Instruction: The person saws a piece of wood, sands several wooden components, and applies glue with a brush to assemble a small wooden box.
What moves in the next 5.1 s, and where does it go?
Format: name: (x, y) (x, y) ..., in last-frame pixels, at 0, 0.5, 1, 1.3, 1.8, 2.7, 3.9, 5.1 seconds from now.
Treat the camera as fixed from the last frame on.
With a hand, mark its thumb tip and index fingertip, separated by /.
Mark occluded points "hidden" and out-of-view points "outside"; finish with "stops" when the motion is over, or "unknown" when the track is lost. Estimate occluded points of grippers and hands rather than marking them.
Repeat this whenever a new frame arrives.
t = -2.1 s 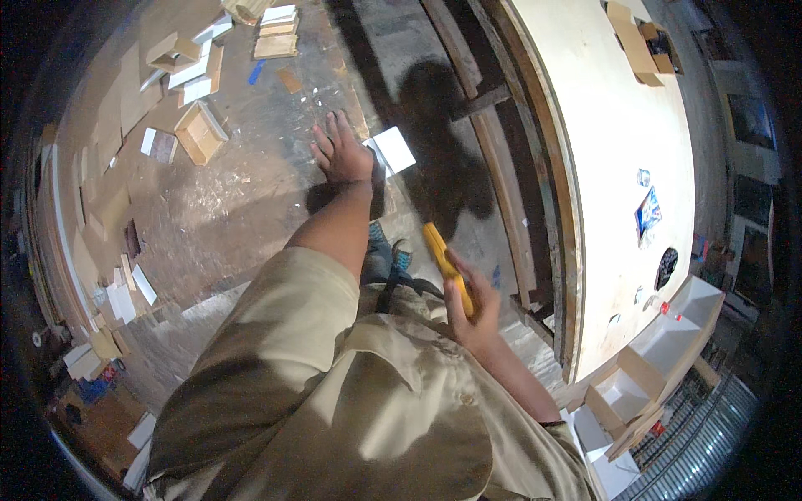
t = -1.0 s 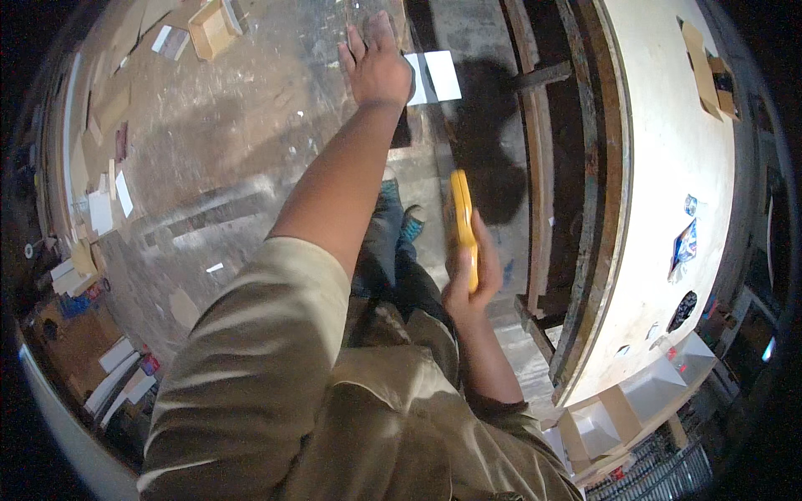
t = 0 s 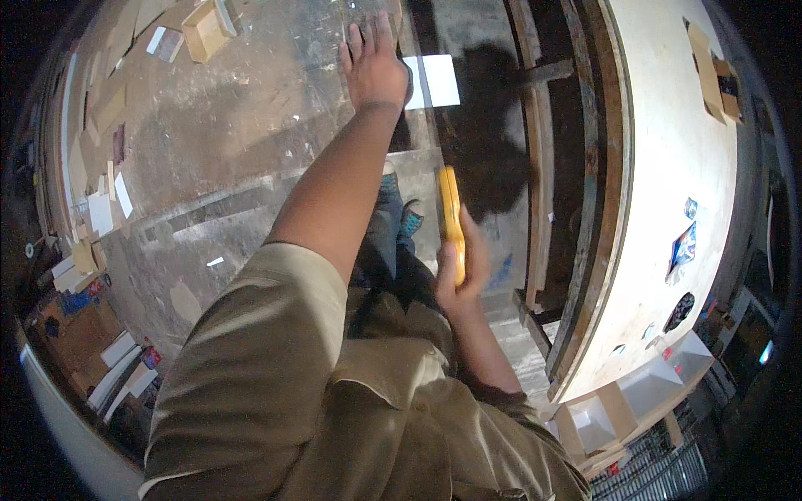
hand saw with yellow handle: (447, 194) (448, 179) (449, 188) (448, 215) (452, 208) (449, 190) (446, 172) (444, 177)
left hand: (388, 53)/(381, 13) (390, 50)/(385, 9) (390, 55)/(381, 12) (395, 52)/(385, 14) (410, 98)/(399, 66) (407, 98)/(400, 69) (412, 97)/(412, 68) (400, 100)/(405, 72)
right hand: (450, 241)/(463, 208) (447, 224)/(463, 193) (447, 240)/(465, 208) (445, 266)/(468, 235) (451, 264)/(469, 232) (448, 240)/(466, 210) (450, 216)/(466, 187) (448, 223)/(460, 193)

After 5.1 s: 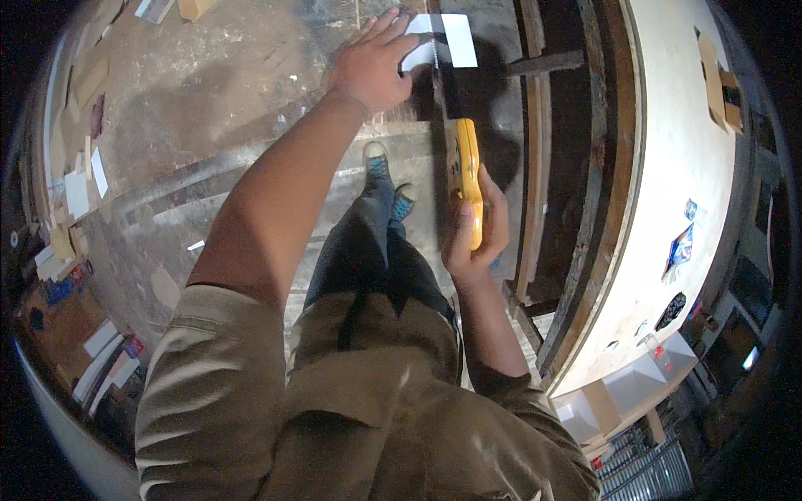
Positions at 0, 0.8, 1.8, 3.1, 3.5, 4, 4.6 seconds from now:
hand saw with yellow handle: (462, 150) (462, 144) (463, 145) (495, 190) (522, 196) (503, 163) (506, 98)
left hand: (410, 66)/(418, 36) (420, 65)/(414, 36) (417, 64)/(416, 34) (417, 65)/(419, 27) (414, 68)/(421, 27) (403, 66)/(407, 42) (422, 75)/(440, 47)
right hand: (465, 202)/(479, 169) (464, 192)/(485, 161) (464, 194)/(482, 163) (490, 245)/(510, 216) (521, 265)/(540, 230) (514, 247)/(533, 200) (512, 138)/(528, 117)

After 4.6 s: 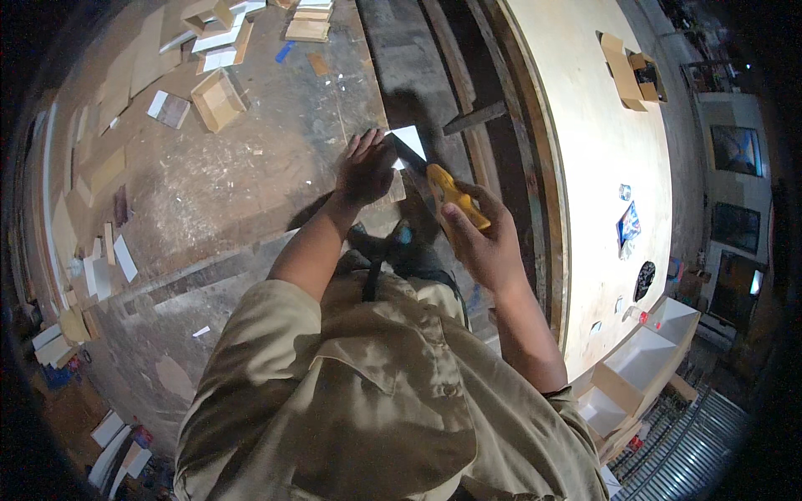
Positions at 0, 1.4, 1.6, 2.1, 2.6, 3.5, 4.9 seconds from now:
hand saw with yellow handle: (441, 188) (477, 172) (477, 173) (468, 173) (472, 179) (462, 193) (411, 123)
small white-faced plywood piece: (397, 149) (391, 152) (389, 153) (387, 151) (388, 152) (387, 152) (319, 191)
left hand: (387, 168)/(396, 146) (379, 140)/(371, 111) (379, 141)/(370, 111) (380, 140)/(369, 109) (378, 141)/(369, 110) (379, 133)/(371, 103) (315, 193)/(309, 186)
right hand: (447, 209)/(455, 192) (463, 239)/(471, 212) (456, 235)/(464, 207) (449, 234)/(457, 207) (458, 244)/(464, 213) (449, 247)/(458, 220) (402, 192)/(389, 170)

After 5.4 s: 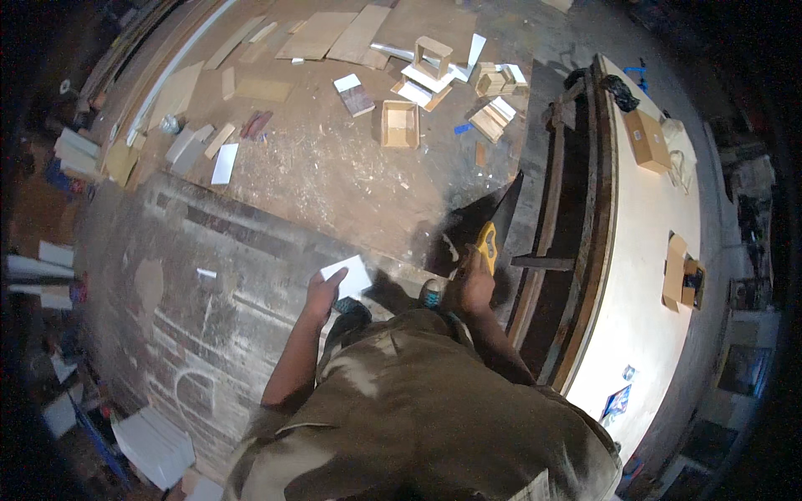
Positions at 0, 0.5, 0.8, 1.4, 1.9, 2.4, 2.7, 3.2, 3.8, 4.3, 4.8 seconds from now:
hand saw with yellow handle: (494, 230) (452, 212) (434, 206) (428, 209) stops
small white-faced plywood piece: (347, 277) (261, 290) (227, 287) (178, 195) (187, 150) (194, 127) (193, 99) (179, 102) (175, 94) (177, 93) (182, 93)
purple sandpaper block: (256, 124) (256, 124) (256, 124) (256, 124) (253, 124) (289, 131) (246, 105) (205, 99) (187, 110) (193, 103) (214, 92)
left hand: (345, 272)/(344, 272) (258, 285)/(263, 277) (228, 284)/(225, 273) (171, 198)/(175, 191) (179, 152)/(188, 142) (188, 129)/(199, 119) (186, 94)/(199, 87) (184, 84)/(190, 87) (180, 77)/(185, 78) (184, 74)/(190, 78) (192, 69)/(195, 74)
right hand: (462, 265)/(470, 249) (413, 234)/(421, 214) (385, 214)/(397, 202) (187, 197)/(187, 187) (233, 119)/(236, 110) (264, 128)/(279, 125) (213, 112)/(220, 101) (173, 116)/(170, 93) (162, 120)/(155, 104) (162, 124)/(152, 108) (175, 118)/(168, 103)

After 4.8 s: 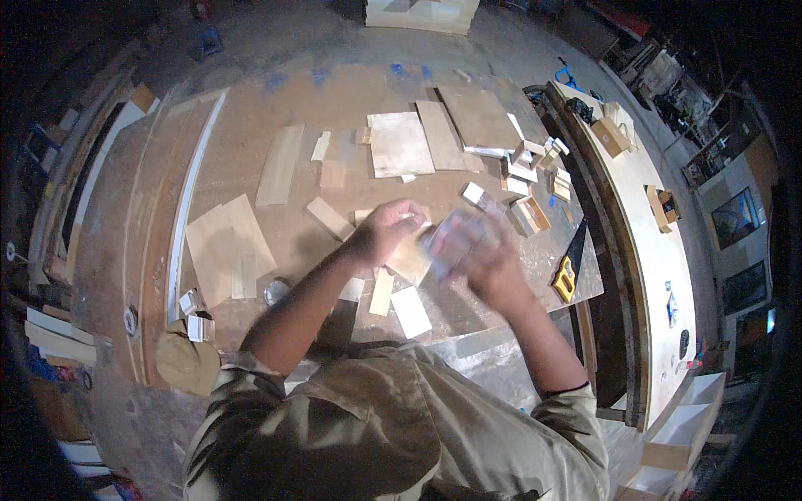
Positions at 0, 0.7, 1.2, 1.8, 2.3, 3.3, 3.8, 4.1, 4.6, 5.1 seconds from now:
small white-faced plywood piece: (409, 253) (413, 242) (407, 240) (385, 242) (392, 231) (422, 224) (413, 239) (412, 238) (375, 318) (334, 372)
purple sandpaper block: (452, 243) (449, 235) (448, 217) (418, 220) (434, 196) (482, 239) (482, 217) (439, 255) (458, 262) (437, 274)
left hand: (421, 218)/(423, 225) (423, 207)/(424, 212) (412, 203)/(415, 211) (386, 212)/(401, 216) (396, 203)/(424, 212) (430, 240)/(423, 215) (420, 244)/(427, 227) (409, 248)/(416, 230) (376, 328)/(371, 312) (336, 375)/(325, 364)
right hand: (450, 289)/(427, 273) (455, 263)/(434, 239) (438, 257)/(426, 237) (410, 261)/(402, 233) (410, 256)/(407, 216) (478, 252)/(478, 219) (477, 227)/(476, 198) (441, 284)/(429, 262) (462, 276)/(458, 253) (373, 377)/(360, 357)

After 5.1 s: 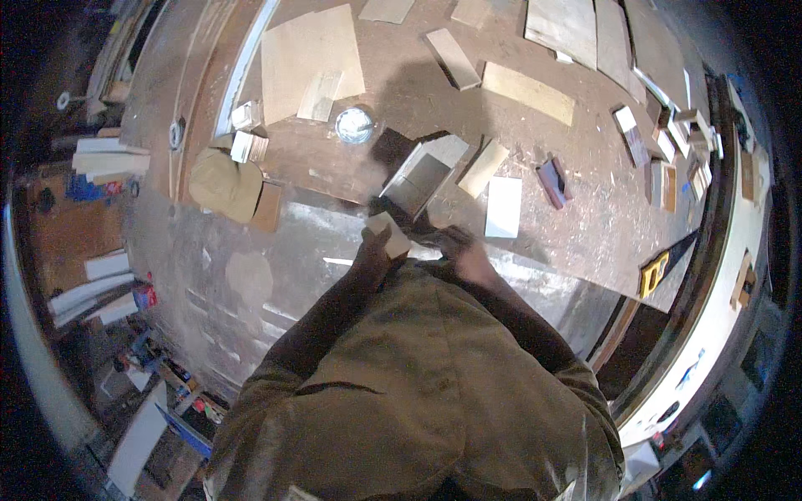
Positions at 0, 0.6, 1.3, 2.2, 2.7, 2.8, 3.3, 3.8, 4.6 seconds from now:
small white-faced plywood piece: (390, 234) (397, 217) (402, 203) (413, 206) (416, 206) (418, 205) (414, 206) (413, 208) (395, 202)
left hand: (390, 239)/(384, 222) (375, 224)/(375, 201) (385, 196)/(383, 183) (399, 194)/(397, 185) (400, 199)/(398, 188) (400, 197)/(397, 186) (399, 197)/(396, 185) (400, 199)/(403, 179) (385, 198)/(379, 169)
right hand: (430, 263)/(427, 235) (421, 233)/(425, 223) (416, 225)/(420, 221) (437, 219)/(442, 212) (431, 196)/(447, 205) (440, 202)/(448, 200) (421, 195)/(440, 210) (434, 224)/(443, 215) (440, 221)/(467, 185)

